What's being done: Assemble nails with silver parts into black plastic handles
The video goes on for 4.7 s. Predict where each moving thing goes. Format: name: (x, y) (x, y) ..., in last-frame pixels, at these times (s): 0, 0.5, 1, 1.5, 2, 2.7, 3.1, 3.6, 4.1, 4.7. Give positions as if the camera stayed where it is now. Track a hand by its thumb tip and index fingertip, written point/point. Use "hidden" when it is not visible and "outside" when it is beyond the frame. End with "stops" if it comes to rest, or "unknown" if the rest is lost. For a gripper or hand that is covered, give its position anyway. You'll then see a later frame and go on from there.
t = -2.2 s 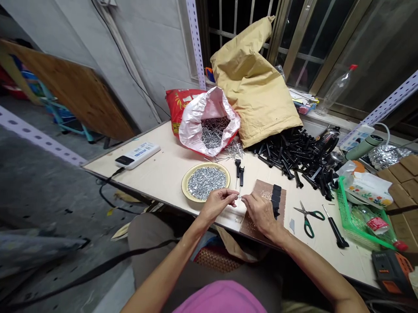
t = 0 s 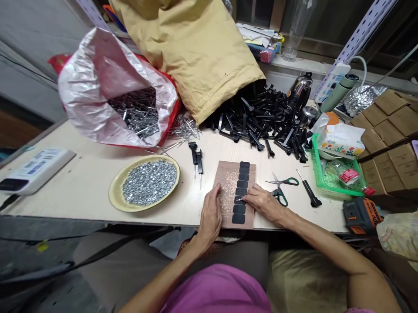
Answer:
black plastic handle with nail: (257, 197) (245, 256) hidden hidden hidden hidden hidden hidden hidden hidden
black plastic handle with nail: (200, 163) (200, 163) (200, 163) (192, 156) (181, 179) (200, 181) (209, 182) (215, 183) (218, 187) (225, 192)
left hand: (217, 199)/(219, 183) (214, 198)/(217, 183) (168, 181)/(177, 174) (154, 175)/(160, 180) (136, 173)/(147, 174) (161, 175)/(165, 177) (177, 177)/(180, 179) (189, 179)/(190, 178) (192, 180)/(193, 181) (203, 191)/(196, 202)
right hand: (243, 199)/(242, 205) (233, 234)/(234, 238) (210, 204)/(201, 206) (183, 171)/(184, 175) (167, 181)/(147, 177) (187, 182)/(177, 179) (194, 180)/(197, 183) (199, 182)/(201, 183) (203, 184)/(203, 187) (211, 192)/(214, 197)

